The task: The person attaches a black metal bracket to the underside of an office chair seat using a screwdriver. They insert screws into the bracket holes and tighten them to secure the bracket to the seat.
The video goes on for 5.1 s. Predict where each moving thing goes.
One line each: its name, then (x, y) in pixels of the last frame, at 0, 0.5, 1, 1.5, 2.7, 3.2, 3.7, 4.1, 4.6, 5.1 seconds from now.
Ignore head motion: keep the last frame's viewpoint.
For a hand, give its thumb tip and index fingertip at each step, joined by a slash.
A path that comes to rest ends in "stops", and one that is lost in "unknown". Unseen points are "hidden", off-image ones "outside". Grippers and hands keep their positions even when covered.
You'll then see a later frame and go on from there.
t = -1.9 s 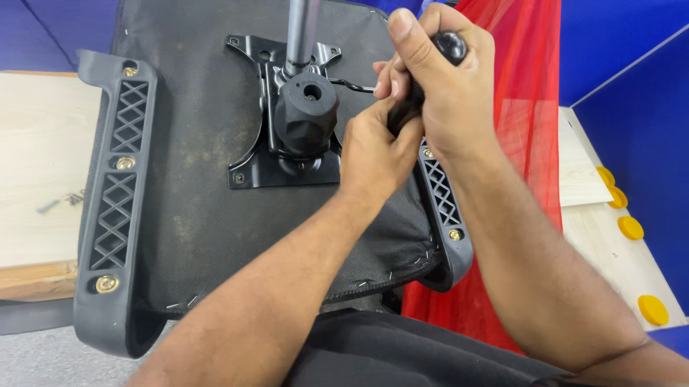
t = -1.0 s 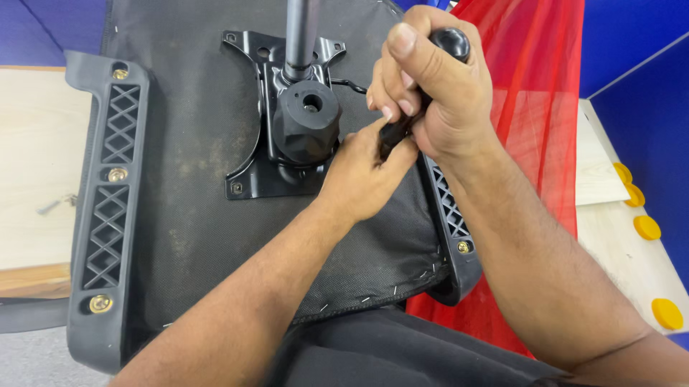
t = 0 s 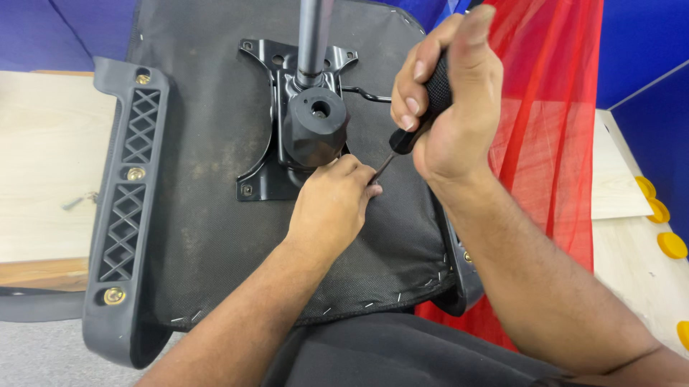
black-handled screwdriver: (426, 110) (427, 106) (433, 111) (439, 145) (335, 216) (320, 224) (310, 231) (280, 220) (255, 221) (336, 244)
brass screw: (371, 187) (378, 187) (371, 189) (355, 204) hidden hidden hidden hidden hidden hidden
brass screw: hidden hidden hidden hidden (94, 236) (94, 236) (83, 213) (73, 194) (158, 155) (264, 188)
left hand: (379, 188)/(372, 178) (378, 190)/(374, 179) (376, 193)/(373, 179) (177, 153)/(171, 147) (122, 238)/(108, 227) (145, 227)/(130, 211) unknown
right hand: (480, 21)/(433, 85) (466, 12)/(433, 81) (486, 30)/(437, 81) (510, 57)/(471, 104) (324, 138)/(330, 118) (314, 147)/(322, 131) (307, 157)/(316, 142) (247, 138)/(258, 132) (190, 153)/(203, 155) (283, 181)/(290, 194)

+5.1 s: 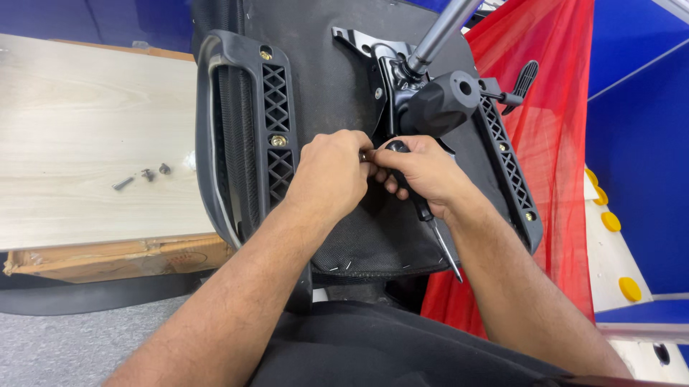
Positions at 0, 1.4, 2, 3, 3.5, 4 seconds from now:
left hand: (370, 163)/(369, 152) (360, 154)/(364, 152) (367, 160)/(372, 153) (368, 163)/(369, 155) (363, 167)/(358, 161) (351, 166)/(343, 157)

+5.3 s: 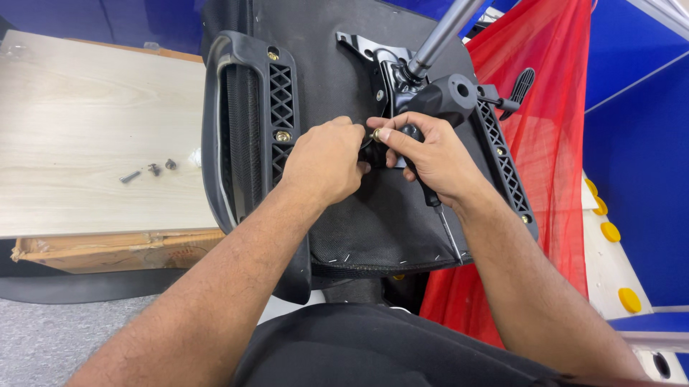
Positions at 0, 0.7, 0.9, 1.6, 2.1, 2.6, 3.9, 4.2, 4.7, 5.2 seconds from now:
black-handled screwdriver: (428, 191) (437, 195) (431, 202) (424, 199) (425, 202) (423, 199) (453, 84) (446, 84) stops
brass screw: (376, 134) (377, 147) (373, 150) (366, 150) stops
left hand: (365, 171)/(352, 150) (367, 166)/(355, 150) (366, 163)/(358, 148) (369, 158)/(364, 150) stops
right hand: (383, 132)/(382, 138) (382, 145)/(381, 150) (377, 148)/(376, 156) (375, 149)/(373, 156) (375, 148)/(375, 153) (383, 141)/(380, 138) (483, 49)/(518, 10) (480, 45)/(513, 8) (471, 35)/(503, 4) (464, 55)/(518, 6)

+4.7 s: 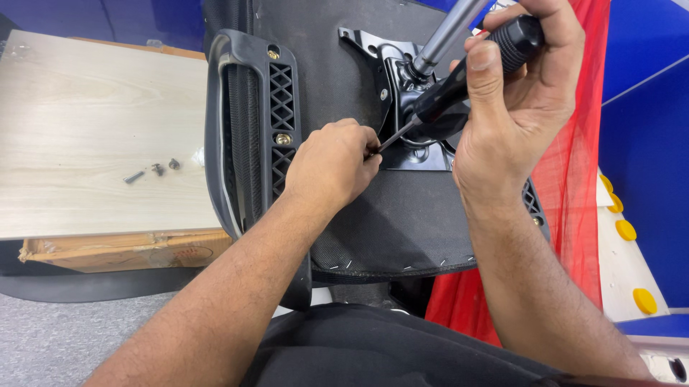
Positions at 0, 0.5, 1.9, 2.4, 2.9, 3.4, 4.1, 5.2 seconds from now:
black-handled screwdriver: (454, 88) (450, 88) (454, 80) (448, 80) (447, 95) (454, 93) (470, 107) (461, 96)
right hand: (482, 40)/(517, 6) (475, 61)/(535, 9) (451, 62)/(513, 14) (472, 62)/(515, 15) (470, 67)/(523, 29) (441, 77)/(504, 32) (453, 103)/(517, 51) (427, 102)/(504, 33)

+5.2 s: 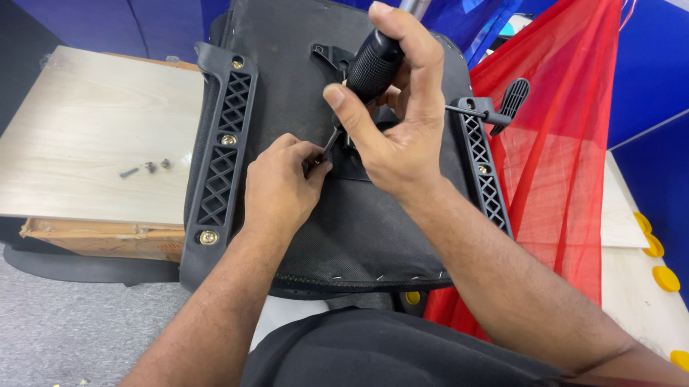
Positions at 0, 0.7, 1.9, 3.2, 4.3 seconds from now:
black-handled screwdriver: (360, 88) (359, 87) (375, 87) (369, 92) (424, 149)
black metal seat bracket with knob and lever: (347, 118) (347, 118) (347, 118) (347, 118) (367, 121)
right hand: (333, 96)/(383, 24) (336, 101)/(386, 29) (371, 98)/(412, 31) (339, 109)/(384, 39) (384, 137)/(393, 76)

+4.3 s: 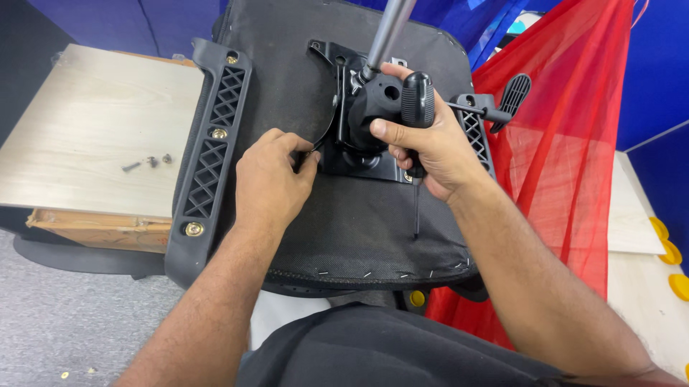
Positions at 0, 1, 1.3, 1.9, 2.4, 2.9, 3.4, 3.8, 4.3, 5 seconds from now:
black-handled screwdriver: (417, 145) (411, 97) (415, 95) (536, 126) (519, 114) (523, 111) (528, 118) stops
black metal seat bracket with knob and lever: (361, 116) (381, 119) (385, 116) (370, 116) (364, 119) (366, 118) (369, 122) (368, 118) stops
left hand: (315, 157)/(308, 152) (321, 161)/(315, 154) (326, 160)/(318, 154) (324, 156)/(316, 150) (322, 159)/(313, 155) (319, 154)/(317, 149) (319, 153)/(316, 150) (317, 152)/(319, 147) (318, 156)/(324, 150) (321, 156)/(329, 130)
right hand: (375, 131)/(387, 71) (388, 137)/(374, 90) (392, 137)/(377, 91) (501, 108)/(527, 92) (492, 87)/(502, 96) (496, 86)/(506, 96) (501, 94)/(512, 104) (499, 93)/(510, 97) stops

